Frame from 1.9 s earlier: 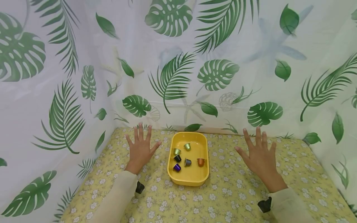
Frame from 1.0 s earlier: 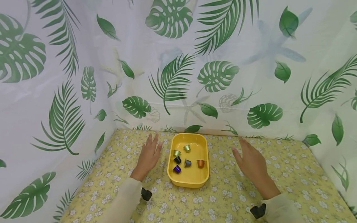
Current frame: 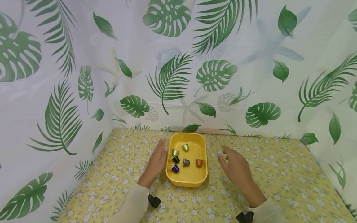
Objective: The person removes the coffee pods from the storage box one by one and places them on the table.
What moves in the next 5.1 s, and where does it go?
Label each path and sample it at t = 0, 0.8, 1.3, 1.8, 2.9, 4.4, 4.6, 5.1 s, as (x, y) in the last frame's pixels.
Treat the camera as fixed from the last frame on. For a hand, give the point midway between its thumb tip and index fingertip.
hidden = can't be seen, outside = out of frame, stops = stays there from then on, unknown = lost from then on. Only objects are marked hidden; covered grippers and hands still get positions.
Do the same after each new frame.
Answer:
dark gray coffee pod: (186, 162) (186, 162) (186, 162) (186, 162) (185, 165) (189, 165) (190, 164) (195, 161)
left hand: (173, 140) (177, 143) stops
right hand: (221, 147) (204, 154) (196, 157) (191, 158) (189, 162) (192, 162) (193, 160) (196, 156)

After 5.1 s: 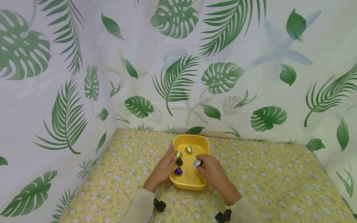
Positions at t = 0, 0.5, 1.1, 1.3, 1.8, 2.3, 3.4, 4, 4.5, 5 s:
dark gray coffee pod: (198, 163) (202, 161) (210, 157) (212, 156) (216, 154) (220, 153) (225, 155) (225, 158) (224, 161) (223, 162)
right hand: (200, 158) (204, 157) (210, 153) (213, 152) (216, 150) (220, 150) (224, 151) (225, 154) (224, 156) (223, 157)

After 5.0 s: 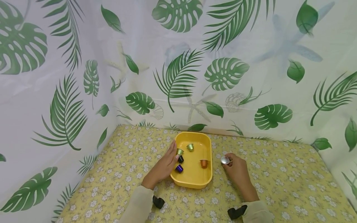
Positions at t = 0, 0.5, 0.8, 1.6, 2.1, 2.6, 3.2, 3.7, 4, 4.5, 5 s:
right hand: (225, 156) (226, 156) (227, 155) (232, 160) (232, 159) (227, 152) (209, 155) (203, 157) (201, 160) (199, 161) (200, 156)

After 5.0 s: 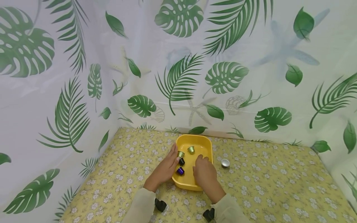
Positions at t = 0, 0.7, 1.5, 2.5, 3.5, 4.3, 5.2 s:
copper orange coffee pod: hidden hidden (191, 168) (190, 170) (192, 167) (195, 168) (203, 168)
right hand: (201, 158) (199, 163) (196, 164) (195, 166) (195, 163) (197, 163) (205, 164)

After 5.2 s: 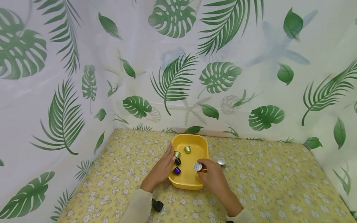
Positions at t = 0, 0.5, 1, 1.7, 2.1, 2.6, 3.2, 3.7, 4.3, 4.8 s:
copper orange coffee pod: (199, 167) (203, 167) (208, 166) (220, 164) (225, 162) (231, 161) (234, 161) (233, 162) stops
right hand: (201, 163) (205, 162) (209, 161) (221, 159) (226, 157) (231, 156) (233, 155) (232, 157) stops

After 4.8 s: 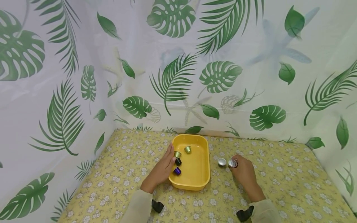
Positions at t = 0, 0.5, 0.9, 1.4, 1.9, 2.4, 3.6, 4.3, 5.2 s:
right hand: (232, 159) (235, 160) (237, 162) (237, 162) (236, 163) (226, 156) (196, 163) (188, 167) (183, 168)

